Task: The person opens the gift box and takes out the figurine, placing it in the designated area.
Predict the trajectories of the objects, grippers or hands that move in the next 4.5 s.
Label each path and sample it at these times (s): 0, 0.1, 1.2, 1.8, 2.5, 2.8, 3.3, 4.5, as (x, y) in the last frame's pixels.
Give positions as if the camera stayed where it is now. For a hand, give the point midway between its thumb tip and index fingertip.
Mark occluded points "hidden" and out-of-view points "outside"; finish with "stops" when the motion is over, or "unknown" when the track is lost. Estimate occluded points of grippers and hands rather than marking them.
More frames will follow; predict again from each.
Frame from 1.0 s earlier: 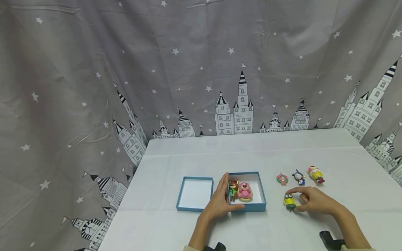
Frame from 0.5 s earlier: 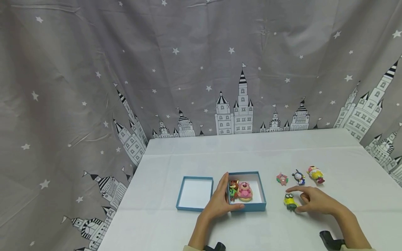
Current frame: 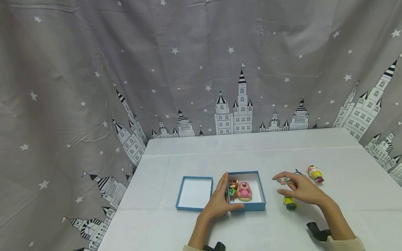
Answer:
pink bear on donut figurine: (244, 190) (244, 190) (244, 190) (244, 190) (245, 190) (246, 191) (246, 190) (309, 185)
right hand: (267, 185) (260, 183) (237, 187) (236, 189) (237, 189) (238, 189) (237, 187) (299, 184)

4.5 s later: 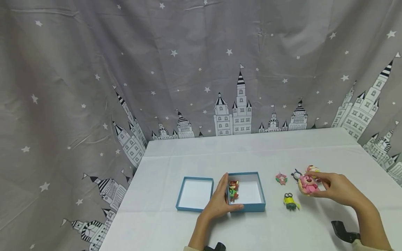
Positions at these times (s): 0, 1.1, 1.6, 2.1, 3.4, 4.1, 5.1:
pink bear on donut figurine: (308, 184) (312, 200) stops
fox figurine in green shirt: (233, 190) (233, 190) (233, 190) (233, 190) (235, 190) (235, 191) (289, 169)
right hand: (298, 184) (296, 188) (249, 182) (224, 188) (225, 191) (226, 191) (279, 170)

